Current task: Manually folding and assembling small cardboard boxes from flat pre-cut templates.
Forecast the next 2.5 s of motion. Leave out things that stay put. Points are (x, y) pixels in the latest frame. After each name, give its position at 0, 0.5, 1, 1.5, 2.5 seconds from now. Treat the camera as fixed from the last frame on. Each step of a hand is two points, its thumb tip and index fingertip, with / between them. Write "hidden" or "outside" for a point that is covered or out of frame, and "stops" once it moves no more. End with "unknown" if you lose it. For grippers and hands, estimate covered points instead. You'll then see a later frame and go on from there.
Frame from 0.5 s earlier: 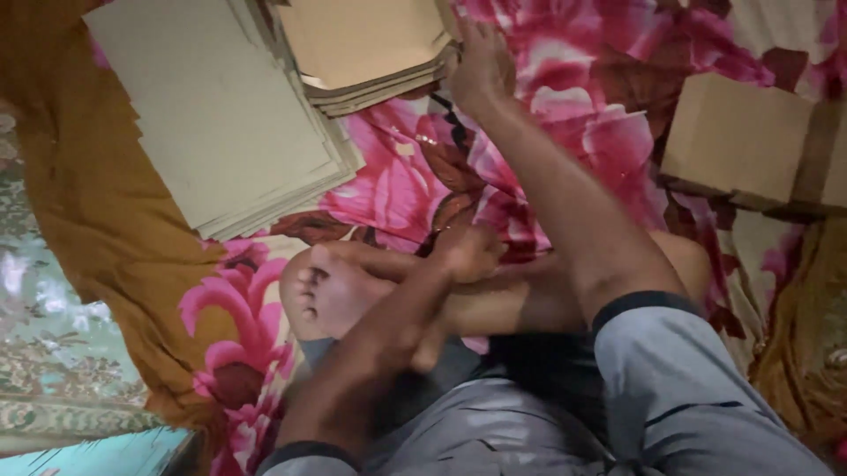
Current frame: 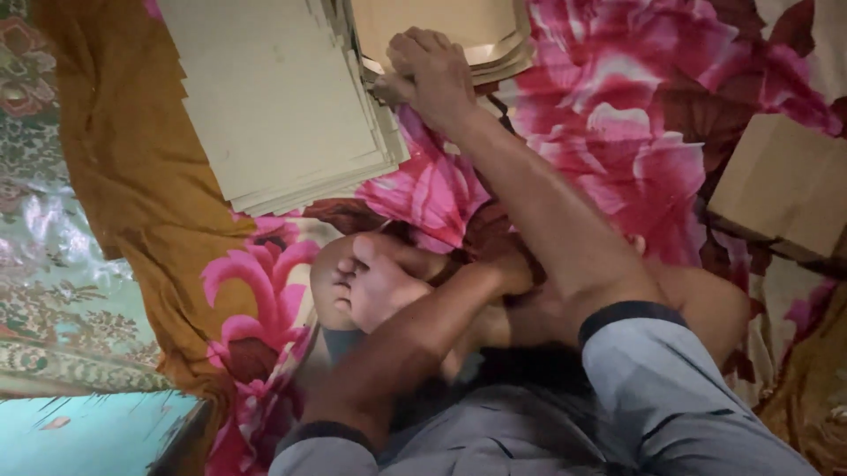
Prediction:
flat brown cardboard box template: (437, 22) (437, 22) (437, 22) (431, 81) (547, 278)
left hand: (458, 280)/(449, 265) (469, 311)/(461, 295) (454, 330)/(449, 314) (534, 302)/(528, 284) (493, 197)/(473, 197)
right hand: (384, 74)/(392, 53) (378, 83)/(382, 75) (375, 64)/(382, 75) (398, 57)/(393, 77) (502, 238)/(499, 232)

